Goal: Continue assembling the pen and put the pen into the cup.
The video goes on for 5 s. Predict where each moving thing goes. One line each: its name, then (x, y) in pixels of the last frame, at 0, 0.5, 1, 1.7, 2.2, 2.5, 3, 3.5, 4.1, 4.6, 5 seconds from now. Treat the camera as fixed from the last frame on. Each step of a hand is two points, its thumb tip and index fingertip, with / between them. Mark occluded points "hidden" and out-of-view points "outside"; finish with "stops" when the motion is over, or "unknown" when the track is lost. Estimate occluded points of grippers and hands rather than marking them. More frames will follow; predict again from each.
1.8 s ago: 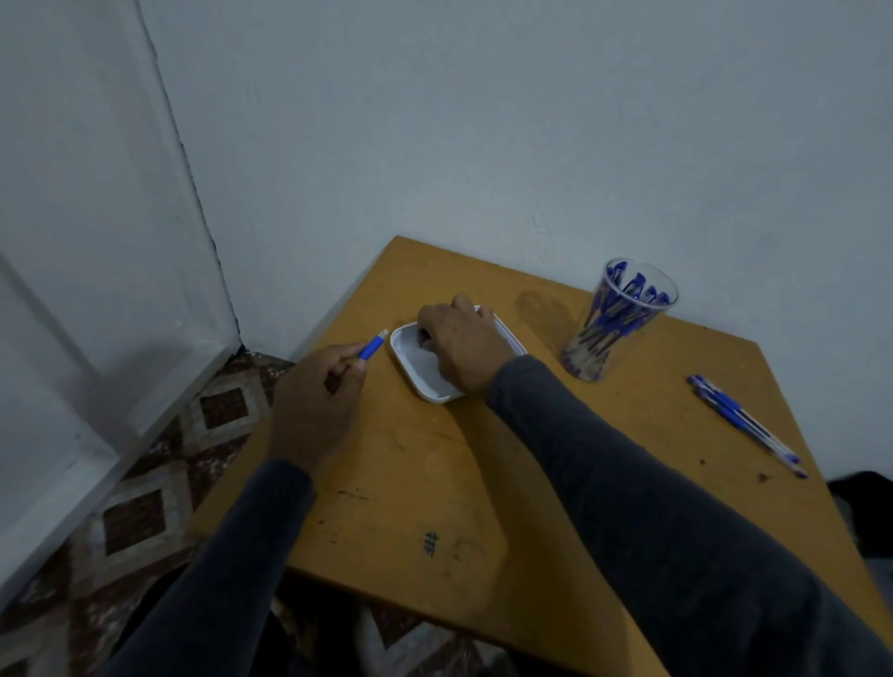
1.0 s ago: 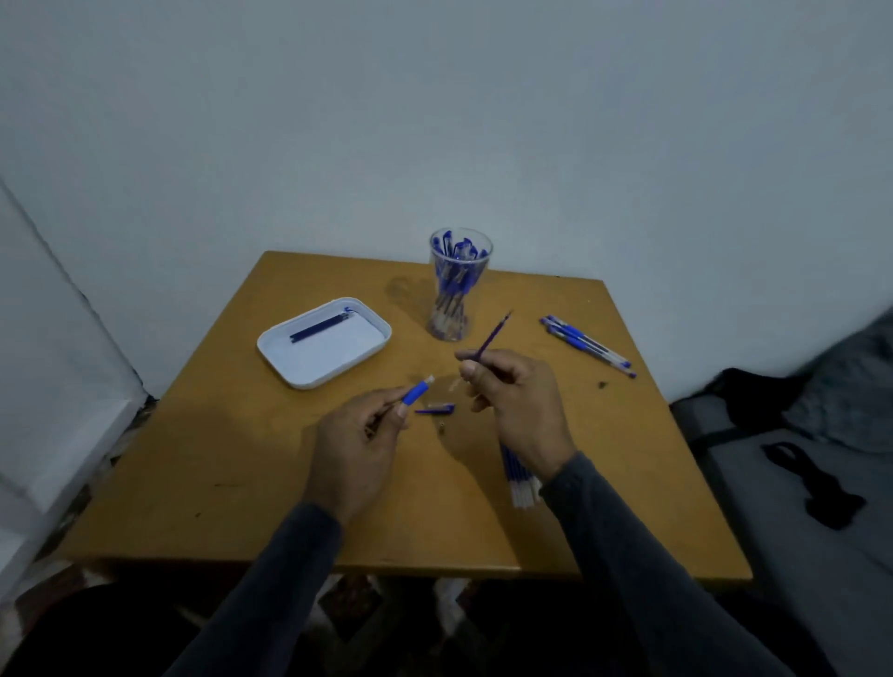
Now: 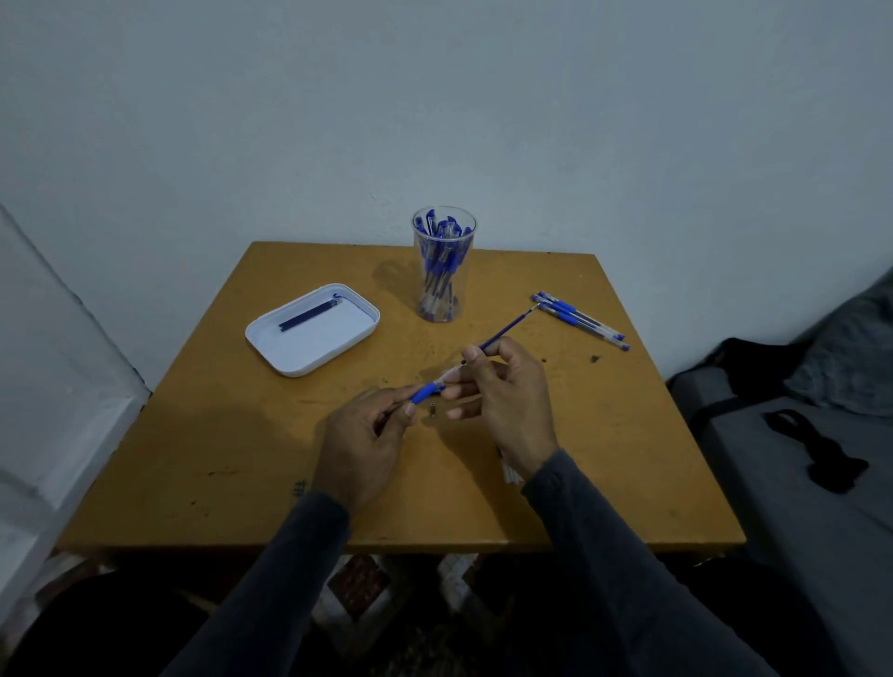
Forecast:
clear pen with blue grip: (414, 401) (414, 402) (407, 403) (409, 399) (409, 400) (411, 401) (413, 405) (408, 402) (410, 404) (379, 382) (391, 388)
blue pen cap: (431, 392) (431, 392) (431, 392) (431, 392) (431, 392) (431, 392) (431, 392) (431, 392) (431, 392) (431, 392) (441, 375)
small metal pen tip: (433, 410) (433, 410) hidden hidden (452, 364) (444, 378) (448, 384) (436, 380) (439, 384) (400, 348) (418, 358)
left hand: (409, 401)/(417, 384) (408, 406)/(415, 385) (405, 402)/(414, 385) (403, 403)/(413, 382) (404, 404)/(415, 383) (406, 404)/(417, 382) (409, 406)/(420, 385) (403, 403)/(414, 382) (407, 405)/(414, 381) (376, 388)/(376, 367) (388, 394)/(392, 371)
right hand: (474, 348)/(467, 359) (471, 353)/(463, 363) (427, 365)/(426, 396) (446, 378)/(439, 379) (461, 358)/(451, 360) (454, 373)/(444, 376) (444, 354)/(452, 392) (435, 364)/(437, 376) (440, 377)/(440, 383) (433, 382)/(433, 360) (432, 370)/(432, 369)

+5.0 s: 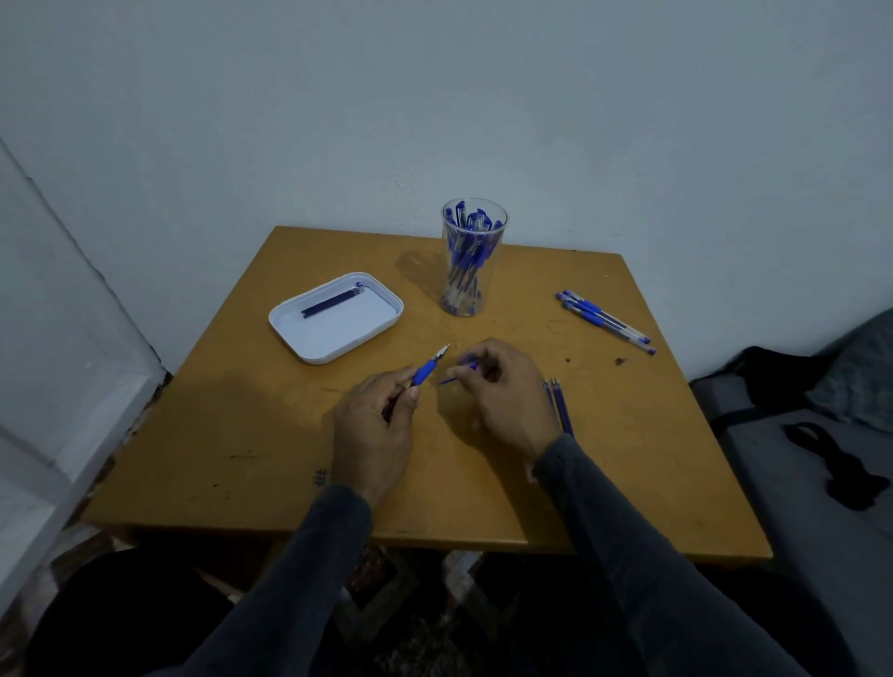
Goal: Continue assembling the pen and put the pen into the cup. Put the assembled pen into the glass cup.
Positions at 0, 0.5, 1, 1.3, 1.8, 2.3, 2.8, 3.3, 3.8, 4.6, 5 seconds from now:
clear pen with blue grip: (416, 381) (428, 391) (435, 394) (436, 395) (456, 358) (539, 163) (486, 219) (481, 238) hidden hidden hidden
blue pen cap: (465, 370) (487, 357) (473, 373) (471, 373) (489, 333) (585, 135) (498, 179) hidden hidden hidden hidden
small metal pen tip: (444, 352) (459, 369) hidden hidden hidden hidden hidden hidden hidden hidden hidden
clear pen with blue grip: hidden hidden hidden hidden hidden hidden hidden hidden (609, 320) (600, 312) (510, 288)
blue pen cap: hidden hidden hidden hidden hidden hidden hidden hidden hidden (558, 291) (503, 284)
left hand: (412, 387)/(417, 363) (424, 396)/(431, 375) (429, 400)/(435, 380) (427, 401)/(435, 381) (434, 385)/(425, 353) (463, 350)/(458, 319) (465, 345)/(459, 321) (464, 346)/(458, 322) (464, 347)/(458, 325) (465, 347)/(457, 326) (449, 373)/(446, 367)
right hand: (457, 365)/(458, 364) (486, 354)/(486, 332) (474, 372)/(472, 365) (472, 371)/(472, 366) (475, 337)/(490, 310) (566, 153)/(595, 114) (498, 182)/(493, 163) (498, 187)/(493, 193) (582, 329)/(584, 306) (573, 310)/(573, 288) (499, 288)/(506, 302)

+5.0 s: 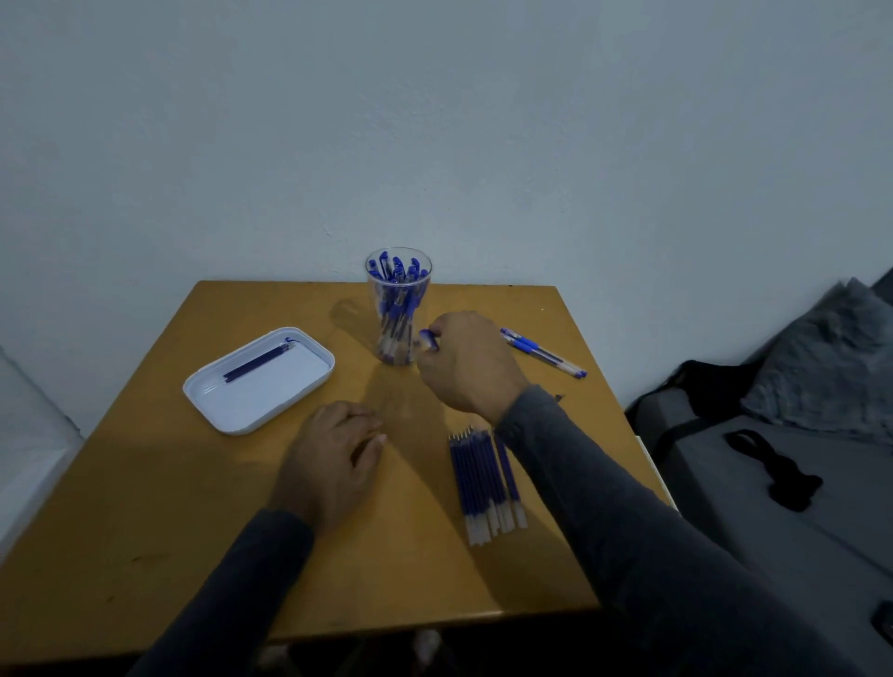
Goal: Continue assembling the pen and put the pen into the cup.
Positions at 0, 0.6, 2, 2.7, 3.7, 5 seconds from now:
clear pen with blue grip: (435, 342) (359, 472) (320, 454) (356, 488) (358, 485) (339, 468)
blue pen cap: (428, 338) (385, 458) (393, 456) (373, 480) stops
small metal pen tip: hidden hidden (338, 425) (389, 465) (391, 465) (381, 481)
left hand: (381, 434)/(382, 425) (364, 477)/(371, 458) (321, 458)/(323, 439) (366, 490)/(365, 468) (357, 479)/(367, 472) (341, 468)/(342, 450)
right hand: (425, 342)/(434, 355) (380, 446)/(386, 437) (403, 433)/(399, 435) (393, 430)/(401, 473) (392, 452)/(394, 461) (377, 477)/(383, 455)

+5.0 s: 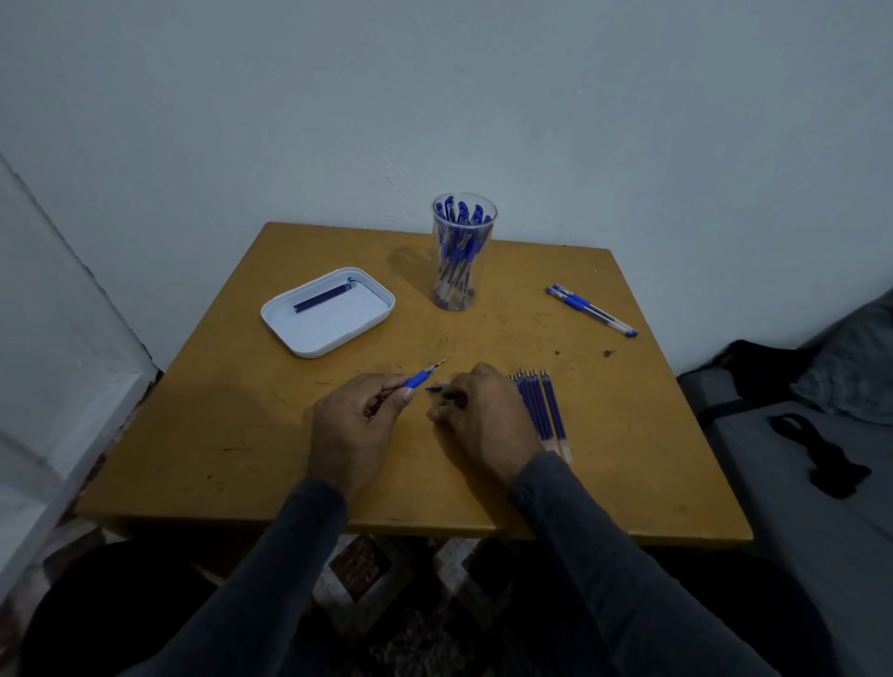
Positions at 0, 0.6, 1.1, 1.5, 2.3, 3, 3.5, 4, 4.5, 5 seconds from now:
clear pen with blue grip: (405, 387) (416, 390) (416, 394) (416, 395) (396, 370) (228, 326) (231, 326) (242, 326) (354, 364) (424, 391)
blue ink refill: (434, 367) (461, 361) (572, 411) (558, 413) hidden hidden hidden hidden hidden hidden
blue ink refill: hidden hidden hidden hidden hidden hidden hidden (295, 295) (410, 305) (500, 328)
left hand: (405, 389)/(406, 373) (413, 392)/(420, 376) (416, 394)/(420, 377) (417, 394)/(418, 377) (392, 371)/(396, 358) (220, 326)/(223, 315) (227, 329)/(228, 315) (234, 330)/(236, 314) (349, 367)/(357, 350) (423, 393)/(431, 380)
right hand: (435, 403)/(439, 386) (506, 332)/(490, 336) (566, 382)/(561, 397) (562, 389)/(553, 393) (525, 359)/(527, 359) (311, 296)/(304, 299) (305, 302)/(300, 305) (316, 289)/(294, 291) (410, 319)/(405, 317) (486, 335)/(482, 347)

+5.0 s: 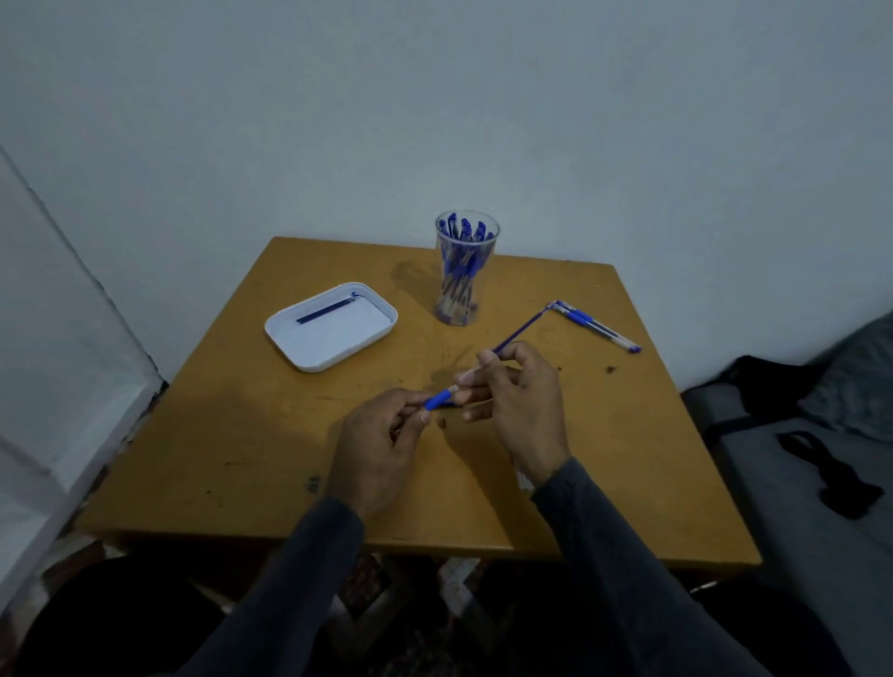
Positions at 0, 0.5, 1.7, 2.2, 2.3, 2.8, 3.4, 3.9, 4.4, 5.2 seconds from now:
clear pen with blue grip: (426, 408) (425, 409) (422, 408) (422, 409) (422, 409) (424, 411) (424, 414) (426, 416) (403, 393) (424, 412)
blue pen cap: (449, 405) (449, 405) (449, 405) (449, 405) (449, 405) (449, 405) (449, 405) (449, 405) (449, 405) (485, 382)
small metal pen tip: (442, 423) (442, 423) (442, 423) (461, 396) (465, 390) (461, 389) (459, 392) (459, 400) (431, 361) (458, 393)
left hand: (425, 410)/(433, 396) (425, 413)/(433, 401) (421, 412)/(429, 396) (421, 411)/(429, 396) (421, 411)/(429, 398) (423, 414)/(433, 401) (424, 416)/(436, 404) (426, 419)/(436, 407) (400, 399)/(405, 382) (421, 414)/(429, 398)
right hand: (489, 352)/(484, 364) (488, 361)/(482, 372) (471, 405)/(462, 402) (456, 402)/(447, 398) (471, 386)/(465, 383) (465, 388)/(456, 390) (462, 368)/(469, 406) (459, 397)/(459, 400) (451, 389)/(451, 378) (474, 383)/(467, 362)

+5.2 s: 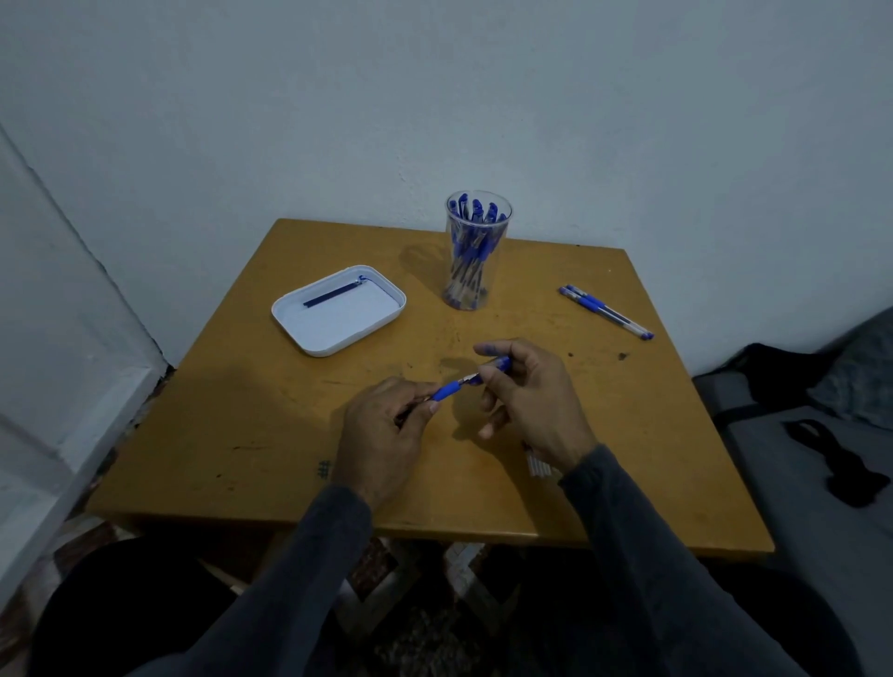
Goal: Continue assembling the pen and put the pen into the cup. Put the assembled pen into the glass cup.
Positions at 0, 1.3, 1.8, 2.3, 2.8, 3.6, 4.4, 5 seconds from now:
clear pen with blue grip: (434, 396) (496, 283) (535, 150) (481, 225) hidden hidden hidden hidden
blue pen cap: (495, 367) (537, 245) (577, 113) (492, 181) hidden hidden hidden hidden
clear pen with blue grip: hidden hidden hidden hidden hidden (600, 310) (549, 301) (453, 386)
left hand: (431, 399)/(440, 383) (448, 379)/(443, 339) (483, 337)/(476, 311) (482, 340)/(476, 320) (480, 340)/(476, 322) (481, 339)/(476, 318) (466, 348)/(466, 343) (442, 376)/(446, 378)
right hand: (485, 368)/(478, 347) (521, 256)/(537, 227) (561, 136)/(580, 102) (490, 178)/(489, 166) (542, 245)/(539, 243) (591, 307)/(596, 293) (549, 308)/(548, 287) (466, 362)/(474, 359)

